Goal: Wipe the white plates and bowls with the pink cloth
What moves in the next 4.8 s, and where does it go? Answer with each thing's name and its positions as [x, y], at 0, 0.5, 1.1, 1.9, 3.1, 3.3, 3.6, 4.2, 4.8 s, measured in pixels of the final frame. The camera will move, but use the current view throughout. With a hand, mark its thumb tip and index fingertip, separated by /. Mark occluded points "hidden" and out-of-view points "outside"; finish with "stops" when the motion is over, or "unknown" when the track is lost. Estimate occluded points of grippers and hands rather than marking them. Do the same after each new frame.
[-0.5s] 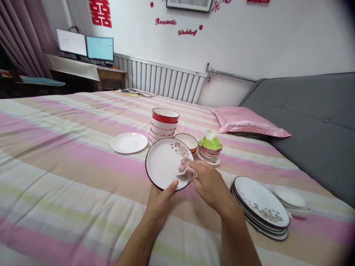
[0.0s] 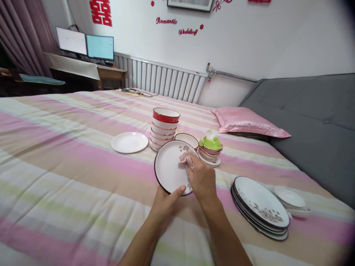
white floral plate with dark rim: [176, 168] [186, 176] [178, 169] [178, 168] [185, 167] [182, 173] [180, 170] [162, 158] [179, 166]
pink cloth: [187, 160] [182, 164] [195, 175] [208, 168] [207, 169] [205, 171] [204, 168] [180, 172] [203, 170]
left hand: [187, 183]/[179, 166] [193, 195]/[191, 178] [186, 186]/[180, 172] [182, 184]/[175, 170] [170, 173]/[174, 173] [175, 178]/[177, 178] [174, 177]/[175, 174] [162, 171]/[161, 167] [170, 173]/[172, 171]
right hand: [191, 162]/[184, 159] [183, 164]/[177, 157] [192, 165]/[189, 165] [206, 152]/[202, 154] [198, 162]/[201, 162] [194, 165]/[196, 165] [195, 159]/[197, 162] [174, 162]/[175, 167] [194, 160]/[195, 164]

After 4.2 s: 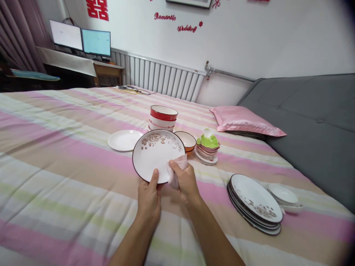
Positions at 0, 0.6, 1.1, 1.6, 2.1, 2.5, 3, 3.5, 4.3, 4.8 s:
white floral plate with dark rim: [159, 156] [175, 163] [184, 176] [182, 172] [164, 160] [168, 160] [187, 176] [187, 186] [176, 181] [173, 183]
pink cloth: [176, 170] [199, 168] [208, 173] [209, 165] [187, 173] [190, 171] [210, 170] [210, 170] [203, 158] [172, 165]
left hand: [158, 169]/[158, 165] [167, 170]/[169, 169] [176, 182]/[174, 177] [173, 179]/[172, 178] [161, 169]/[156, 163] [167, 172]/[161, 161] [165, 175]/[154, 157] [175, 188]/[181, 182] [178, 182]/[174, 181] [175, 184]/[171, 185]
right hand: [170, 160]/[172, 165] [190, 157]/[192, 162] [197, 170]/[196, 165] [197, 166]/[196, 157] [177, 171]/[175, 164] [180, 164]/[179, 162] [201, 167]/[196, 167] [197, 159]/[193, 165] [199, 154]/[204, 150] [175, 175]/[162, 164]

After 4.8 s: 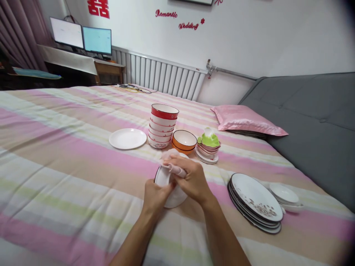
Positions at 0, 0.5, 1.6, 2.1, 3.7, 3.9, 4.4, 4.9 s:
white floral plate with dark rim: [173, 181] [175, 174] [172, 179] [172, 176] [195, 171] [188, 172] [179, 177] [177, 179]
pink cloth: [173, 163] [152, 176] hidden [164, 157] [207, 168] [199, 171] [187, 152] [187, 152]
left hand: [175, 182]/[171, 183] [165, 178]/[168, 174] [176, 179]/[171, 180] [169, 182]/[169, 189] [181, 184]/[186, 186] [178, 178]/[181, 180] [175, 175]/[177, 179] [180, 183]/[179, 178]
right hand: [176, 173]/[162, 162] [148, 186]/[142, 177] unknown

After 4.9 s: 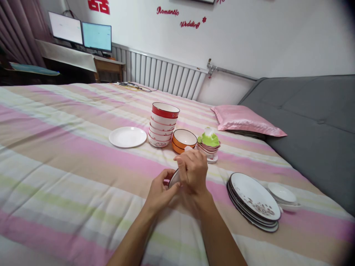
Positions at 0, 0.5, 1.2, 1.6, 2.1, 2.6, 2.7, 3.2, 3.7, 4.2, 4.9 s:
white floral plate with dark rim: [177, 177] [191, 171] [192, 171] [180, 175] [183, 177] [190, 173] [191, 173] [180, 181] [178, 177] [173, 174] [171, 171]
pink cloth: [188, 151] [202, 151] [201, 157] [188, 149] [193, 149] [202, 149] [202, 150] [189, 150] [179, 150] [174, 160] [170, 175]
left hand: [180, 182]/[180, 177] [178, 188]/[181, 191] [182, 181]/[183, 187] [178, 177]/[180, 183] [179, 190]/[180, 194] [182, 183]/[179, 193] [182, 181]/[179, 191] [178, 176]/[171, 189] [178, 174]/[183, 171] [169, 169]/[172, 165] [165, 169]/[167, 164]
right hand: [179, 158]/[174, 161] [206, 152]/[194, 154] [209, 150]/[196, 153] [179, 159]/[174, 163] [187, 155]/[180, 158] [201, 152]/[190, 156] [204, 151]/[191, 155] [183, 156]/[175, 159] [181, 156]/[176, 145] [170, 166]/[173, 147] [177, 190]/[164, 170]

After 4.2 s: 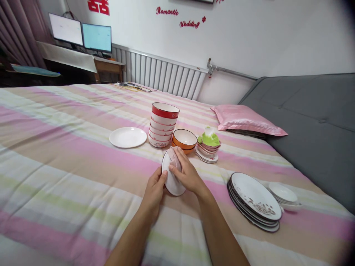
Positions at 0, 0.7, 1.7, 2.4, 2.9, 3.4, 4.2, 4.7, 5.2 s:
white floral plate with dark rim: [173, 174] [171, 171] [173, 172] [173, 172] [175, 172] [178, 172] stops
pink cloth: [174, 160] [170, 175] [182, 171] [184, 186] [195, 189] [192, 180] [184, 165] [193, 179] [194, 184]
left hand: [169, 169]/[172, 165] [165, 169]/[167, 164] [165, 168]/[167, 165] [167, 169]/[170, 165] [169, 170]/[171, 165] [175, 173]/[176, 167] [180, 181]/[181, 174] [180, 180]/[181, 172] [176, 176]/[177, 171]
right hand: [170, 166]/[173, 147] [177, 190]/[163, 170] [186, 172]/[179, 163] [184, 180]/[170, 169] [193, 182]/[180, 174] [192, 169]/[185, 160] [186, 155]/[179, 145] [191, 161]/[185, 157] [191, 170]/[188, 175]

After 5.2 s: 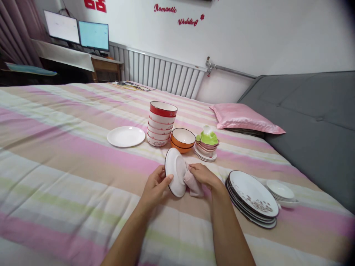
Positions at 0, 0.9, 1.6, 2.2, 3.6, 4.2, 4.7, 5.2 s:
pink cloth: [192, 183] [196, 200] [177, 190] [180, 177] [199, 179] [198, 189] [199, 200] [190, 200]
left hand: [174, 174]/[175, 169] [161, 167]/[163, 164] [163, 166]/[172, 168] [182, 182]/[183, 171] [182, 188]/[183, 175] [174, 176]/[171, 166] [172, 174]/[167, 162] [170, 170]/[174, 166]
right hand: [189, 168]/[186, 174] [185, 182]/[185, 183] [174, 180]/[168, 177] [179, 164]/[173, 160] [195, 164]/[192, 162] [189, 177]/[189, 176] [189, 188]/[186, 186] [180, 185]/[176, 183]

